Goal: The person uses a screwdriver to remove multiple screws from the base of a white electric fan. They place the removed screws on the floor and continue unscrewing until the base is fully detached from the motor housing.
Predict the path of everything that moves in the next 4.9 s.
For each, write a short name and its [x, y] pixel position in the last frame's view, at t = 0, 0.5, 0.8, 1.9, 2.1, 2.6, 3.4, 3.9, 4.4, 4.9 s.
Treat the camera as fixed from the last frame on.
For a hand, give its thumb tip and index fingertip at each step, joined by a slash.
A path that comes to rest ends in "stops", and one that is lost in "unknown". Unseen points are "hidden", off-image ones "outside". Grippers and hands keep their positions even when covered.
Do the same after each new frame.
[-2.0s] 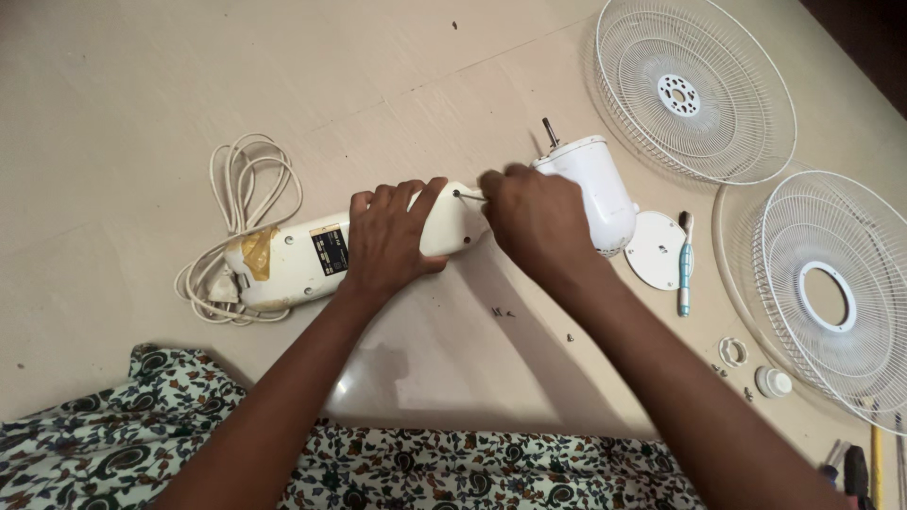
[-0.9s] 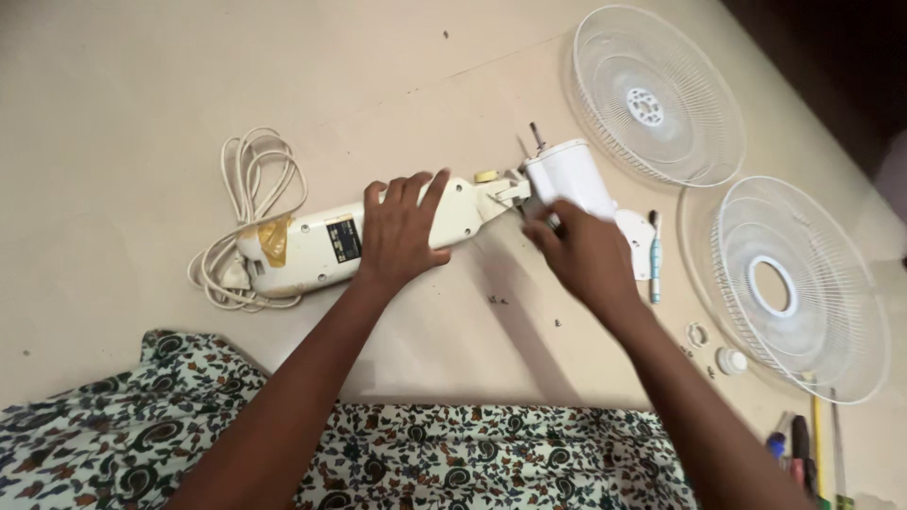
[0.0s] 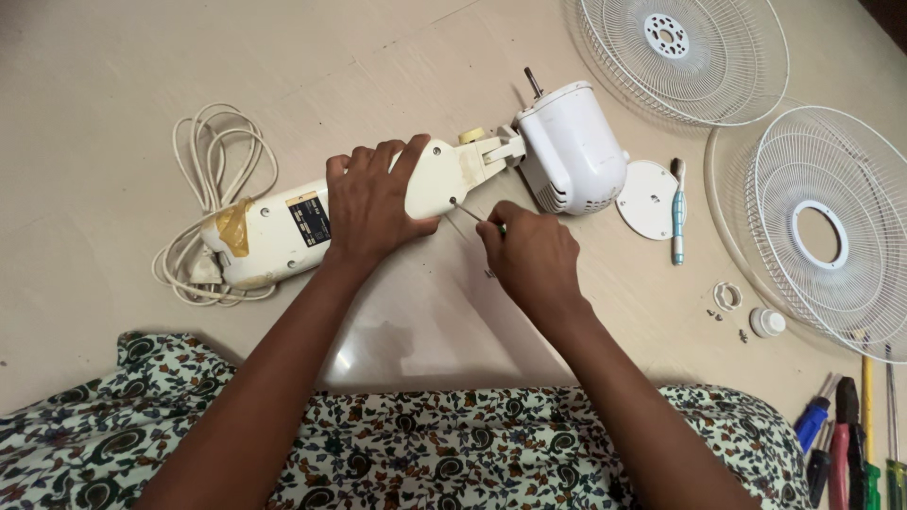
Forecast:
green-handled screwdriver: [486, 222] [474, 212] [473, 209] [414, 198] [411, 191] [389, 184] [390, 171] [420, 207] [398, 196] [367, 176]
left hand: [433, 222]/[418, 136] [432, 225]/[420, 139] [435, 224]/[423, 141] [358, 249]/[328, 164] [353, 250]/[331, 166] stops
right hand: [480, 228]/[495, 234] [476, 225]/[484, 208] [487, 211]/[486, 207] [420, 213]/[430, 207] [416, 202]/[424, 191] [399, 192]/[399, 185] [396, 174]/[411, 169] [417, 219]/[427, 206] [400, 205]/[408, 196] [386, 183]/[382, 174]

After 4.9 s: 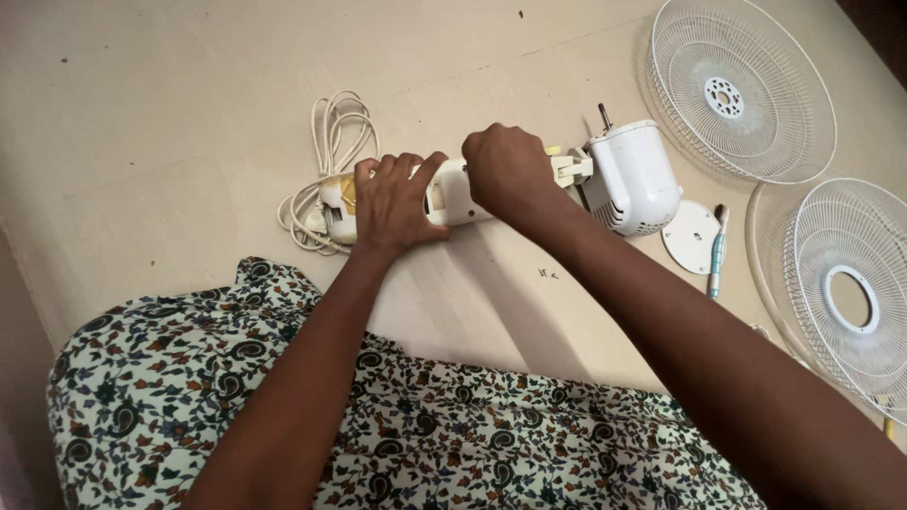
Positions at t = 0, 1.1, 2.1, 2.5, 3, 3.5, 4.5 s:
green-handled screwdriver: [472, 169] [626, 251] [587, 242] [577, 243] [530, 257] [534, 256] [538, 254]
small metal screw: [541, 272] [541, 272] [480, 201] [476, 202] stops
left hand: [443, 232]/[440, 158] [525, 262]/[524, 244] [463, 207]/[457, 196] stops
right hand: [488, 176]/[484, 168] [627, 255]/[619, 256] [589, 249]/[581, 249] [578, 249]/[570, 251] [532, 264]/[528, 263] [536, 261]/[530, 262] [540, 259]/[534, 259]

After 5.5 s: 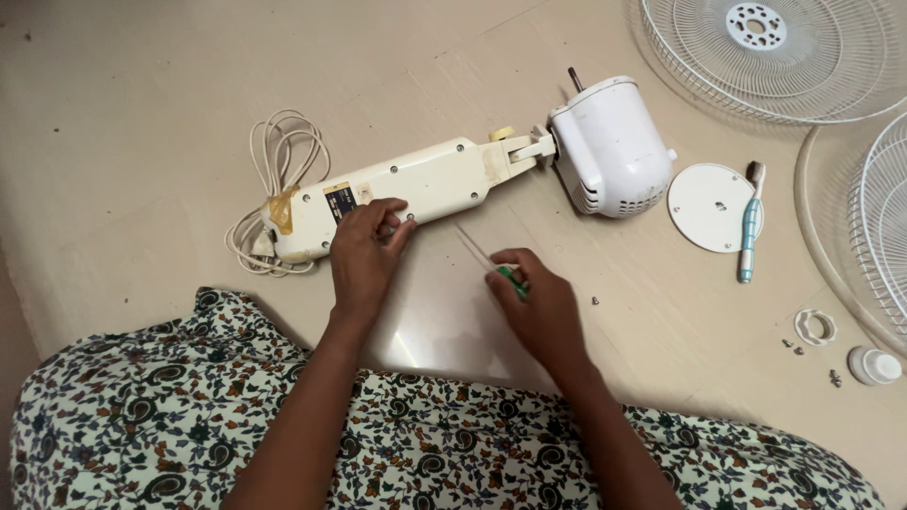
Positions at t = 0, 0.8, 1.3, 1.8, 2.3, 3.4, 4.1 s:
green-handled screwdriver: [495, 265] [452, 254] [438, 245] [447, 238] [447, 234] [449, 229] [453, 223]
small metal screw: [410, 217] [410, 217] [415, 231] [426, 226] stops
left hand: [413, 228]/[400, 205] [416, 233]/[401, 199] [425, 245]/[397, 172] stops
right hand: [487, 274]/[495, 264] [447, 260]/[460, 251] [446, 249]/[442, 235] [443, 251]/[462, 221] [444, 239]/[462, 227] [458, 243]/[463, 209] [463, 220]/[465, 214]

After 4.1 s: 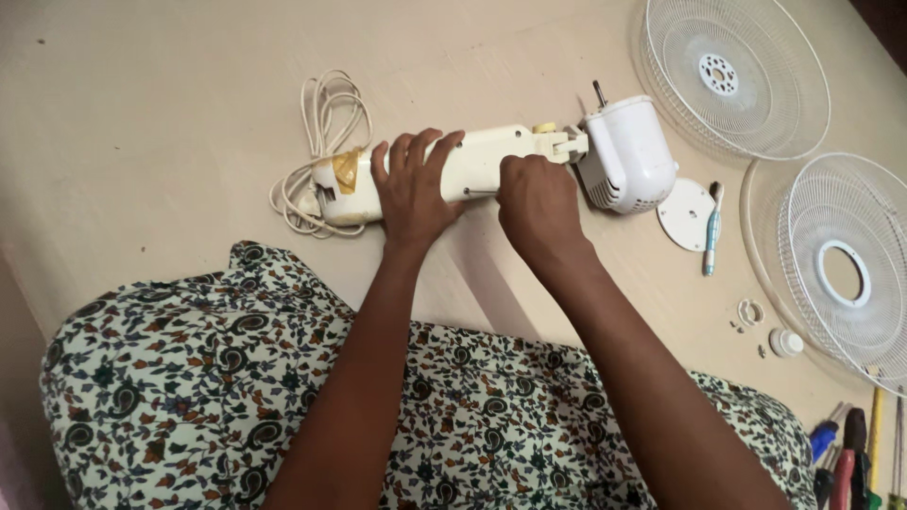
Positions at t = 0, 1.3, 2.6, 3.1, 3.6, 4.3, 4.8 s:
right hand: [508, 192]/[514, 187] [512, 193]/[514, 175] [508, 202]/[514, 185] [491, 208]/[516, 186] [487, 204]/[501, 205] [490, 201]/[503, 199] [495, 197]/[499, 190]

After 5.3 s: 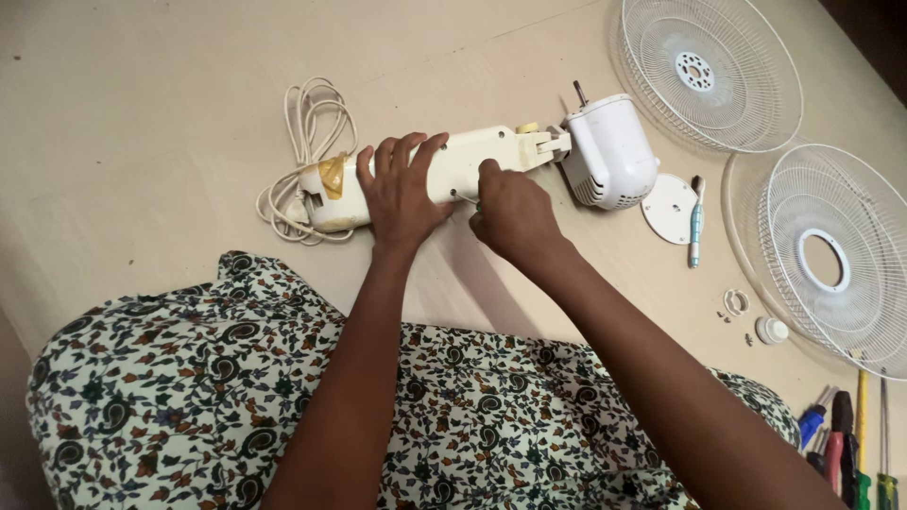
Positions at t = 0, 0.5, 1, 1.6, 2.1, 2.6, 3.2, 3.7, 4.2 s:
left hand: [453, 205]/[440, 138] [453, 205]/[439, 138] [449, 207]/[441, 140] [429, 205]/[431, 138] [420, 201]/[429, 140] stops
right hand: [479, 218]/[491, 186] [473, 203]/[490, 201] [490, 197]/[489, 192] [487, 217]/[493, 198] [470, 204]/[491, 199] [480, 205]/[480, 198] [485, 215]/[491, 203] [471, 206]/[488, 205] [470, 211]/[480, 202]

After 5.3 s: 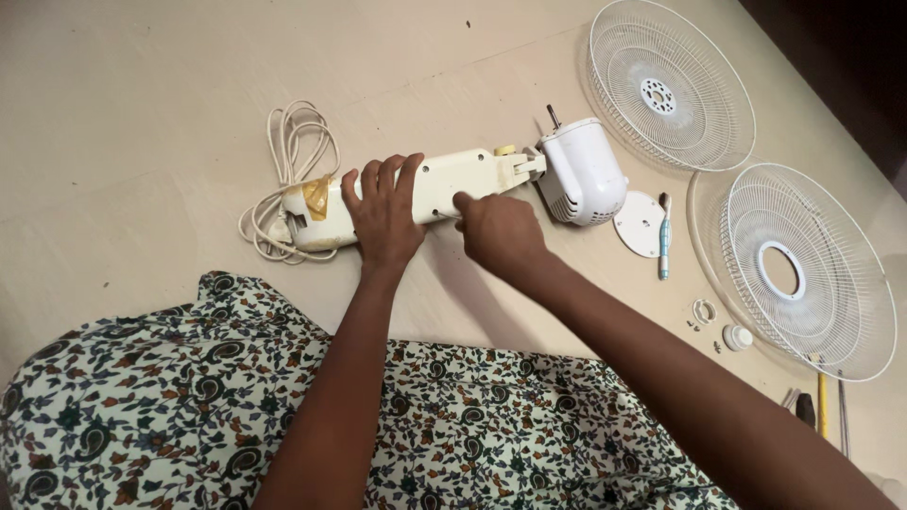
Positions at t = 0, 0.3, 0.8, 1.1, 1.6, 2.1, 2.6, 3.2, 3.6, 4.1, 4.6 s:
green-handled screwdriver: [459, 222] [464, 220] [457, 221] [460, 219] [448, 215] [454, 215] [454, 214] [453, 217] [448, 218] [555, 227] [599, 239]
left hand: [405, 216]/[416, 159] [410, 217]/[415, 159] [404, 214]/[414, 159] [405, 211]/[415, 157] [414, 210]/[416, 155] [408, 208]/[418, 156] [411, 208]/[416, 155] [412, 213]/[417, 158] [409, 211]/[415, 157] [440, 232]/[440, 160] [493, 263]/[491, 253]
right hand: [465, 227]/[472, 219] [463, 222]/[479, 209] [465, 225]/[468, 219] [457, 221]/[480, 217] [459, 220]/[461, 214] [455, 213]/[469, 207] [465, 219]/[466, 215] [457, 223]/[456, 211] [454, 222]/[459, 214] [559, 227]/[575, 242] [610, 238]/[603, 252]

